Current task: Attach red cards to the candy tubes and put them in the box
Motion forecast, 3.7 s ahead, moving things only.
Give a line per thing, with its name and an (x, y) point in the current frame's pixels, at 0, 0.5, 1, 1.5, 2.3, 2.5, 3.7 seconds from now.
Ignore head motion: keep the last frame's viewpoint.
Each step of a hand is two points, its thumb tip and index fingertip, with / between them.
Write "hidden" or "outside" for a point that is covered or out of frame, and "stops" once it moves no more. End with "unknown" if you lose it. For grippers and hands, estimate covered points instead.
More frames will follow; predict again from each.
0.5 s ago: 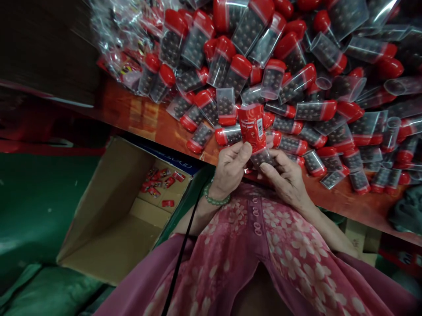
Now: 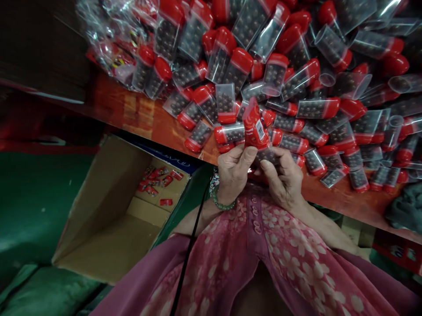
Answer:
clear candy tube with red cap: (264, 154) (256, 154) (254, 153) (257, 153) (257, 151) (260, 152) (263, 158)
red printed sleeve card: (255, 126) (243, 126) (238, 125) (235, 131) (238, 125) (240, 124) hidden
left hand: (251, 145)/(262, 146) (251, 144)/(256, 138) (236, 135)/(246, 136) (240, 140)/(250, 140) (248, 141)/(257, 144) (253, 146)/(258, 146) unknown
right hand: (260, 162)/(260, 154) (253, 165)/(252, 158) (253, 160)/(252, 154) (255, 160)/(254, 154) (257, 161)/(255, 154) (257, 161)/(258, 155) (258, 169)/(254, 181)

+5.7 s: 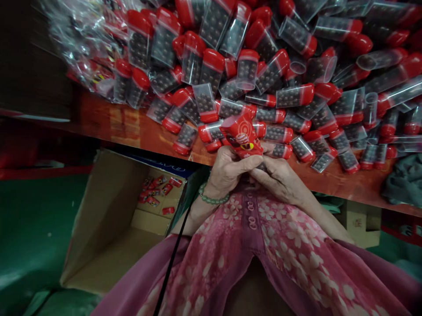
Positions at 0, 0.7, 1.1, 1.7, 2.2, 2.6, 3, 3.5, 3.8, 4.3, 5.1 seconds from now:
clear candy tube with red cap: (255, 156) (255, 163) (255, 163) (257, 162) (259, 161) (256, 155) (259, 153) (255, 157) (249, 167) hidden hidden
red printed sleeve card: (242, 134) (245, 148) (250, 142) (255, 141) (256, 144) (249, 140) (252, 142) (248, 150) (244, 163) hidden hidden
left hand: (264, 157)/(261, 159) (270, 170)/(269, 165) (275, 175)/(268, 164) (262, 159)/(263, 156) (261, 161)/(266, 159) (254, 152)/(255, 147) (256, 153)/(263, 161) (257, 157)/(262, 159) (254, 175)/(257, 170) (133, 198)/(115, 191) (211, 135)/(205, 125)
right hand: (247, 170)/(254, 179) (251, 176)/(246, 177) (257, 182)/(257, 188) (250, 175)/(254, 171) (251, 173)/(256, 167) (251, 173)/(254, 160) (261, 164)/(266, 151) (260, 170)/(267, 161) (248, 189)/(258, 175) (256, 164)/(253, 160) (219, 129)/(212, 124)

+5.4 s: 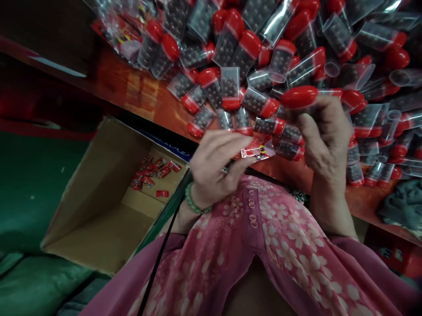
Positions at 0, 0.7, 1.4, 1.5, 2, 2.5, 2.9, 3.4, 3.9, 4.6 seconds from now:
clear candy tube with red cap: (301, 101) (312, 152) (302, 154) (303, 156) (315, 158) (301, 150) (294, 148) (304, 151) (313, 153) (311, 165)
red printed sleeve card: (256, 152) (262, 146) (263, 144) (263, 145) (263, 145) (262, 145) (261, 145) (264, 143) stops
left hand: (256, 158)/(254, 140) (259, 151)/(262, 151) (260, 150)/(259, 145) (261, 148)/(259, 146) (256, 142)/(252, 145) (258, 148)/(259, 147) (257, 144)/(253, 154) (262, 150)/(256, 152) (261, 153)/(256, 154) (256, 153)/(258, 154)
right hand: (299, 117)/(294, 102) (290, 160)/(298, 151) (283, 162)/(289, 138) (287, 163)/(291, 139) (305, 169)/(306, 140) (305, 157)/(296, 139) (291, 156)/(289, 138) (296, 159)/(298, 136) (304, 163)/(307, 145) (313, 175)/(292, 158)

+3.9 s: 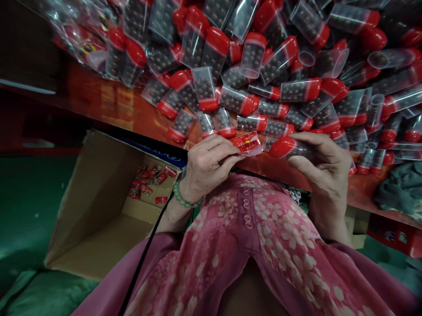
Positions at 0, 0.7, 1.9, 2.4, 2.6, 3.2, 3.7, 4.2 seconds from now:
clear candy tube with red cap: (293, 149) (290, 162) (267, 155) (270, 154) (264, 155) (270, 147) (264, 146) (254, 148)
red printed sleeve card: (247, 144) (247, 146) (239, 157) (246, 153) (245, 149) (245, 141) (232, 129) (226, 135)
left hand: (243, 154)/(239, 155) (238, 153)/(241, 155) (251, 167)/(250, 156) (258, 162)/(259, 151) (259, 162)/(261, 151) (259, 159)/(261, 128) (255, 140)/(261, 140) (254, 145)/(262, 139)
right hand: (285, 160)/(286, 141) (291, 173)/(274, 155) (260, 158)/(252, 157) (256, 161)/(250, 150) (257, 160)/(250, 156) (293, 131)/(257, 148) (266, 153)/(266, 148) (253, 155)/(253, 152)

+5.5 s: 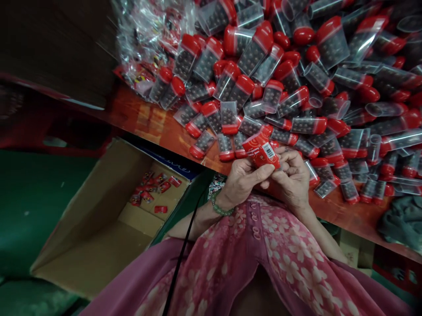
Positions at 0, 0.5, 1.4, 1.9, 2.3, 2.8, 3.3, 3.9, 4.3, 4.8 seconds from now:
clear candy tube with red cap: (268, 158) (206, 169) hidden hidden hidden hidden hidden hidden hidden hidden
red printed sleeve card: (261, 149) (196, 166) hidden hidden hidden hidden hidden hidden hidden hidden
clear candy tube with red cap: (202, 144) (202, 144) (202, 144) (202, 144) (202, 148) (219, 127) (299, 166) (310, 169) (308, 184) (293, 185)
red printed sleeve card: hidden (252, 168) (259, 158) (257, 159) (258, 160) (260, 162) (262, 163) (266, 166) (268, 170) (261, 178)
left hand: (274, 166)/(274, 173) (218, 179)/(222, 174) (252, 178)/(263, 169) (261, 176)/(262, 169) (259, 177)/(255, 181) (256, 171)/(260, 171) (272, 173)/(267, 171) (272, 173)/(269, 174) (277, 185)/(270, 181) (274, 187)/(268, 182)
right hand: (270, 171)/(279, 165) (249, 197)/(256, 183) (263, 176)/(255, 172) (270, 175)/(263, 173) (197, 143)/(199, 148) (220, 141)/(211, 136) (294, 170)/(291, 160) (307, 173)/(305, 163) (310, 189)/(306, 177) (293, 190)/(287, 180)

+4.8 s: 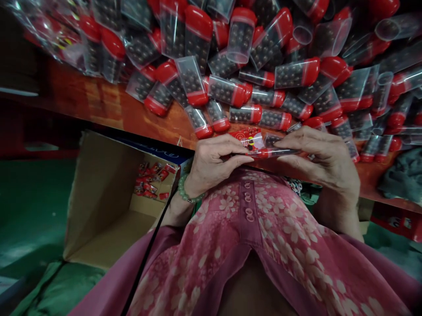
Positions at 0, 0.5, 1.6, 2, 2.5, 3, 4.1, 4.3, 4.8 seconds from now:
clear candy tube with red cap: (277, 154) (271, 154) (254, 134) (253, 130) (251, 130) (245, 132) (238, 130) (239, 130) (235, 130)
red printed sleeve card: (243, 151) (243, 152) (226, 122) (216, 105) (224, 104) (225, 101) (204, 97) (212, 93) (200, 101)
right hand: (278, 159)/(269, 149) (268, 159)/(258, 150) (257, 142)/(250, 124) (253, 143)/(253, 133) (245, 144)/(247, 136) (241, 148)/(242, 142) (233, 146)/(233, 137) (234, 146)/(232, 138) (234, 147)/(229, 136)

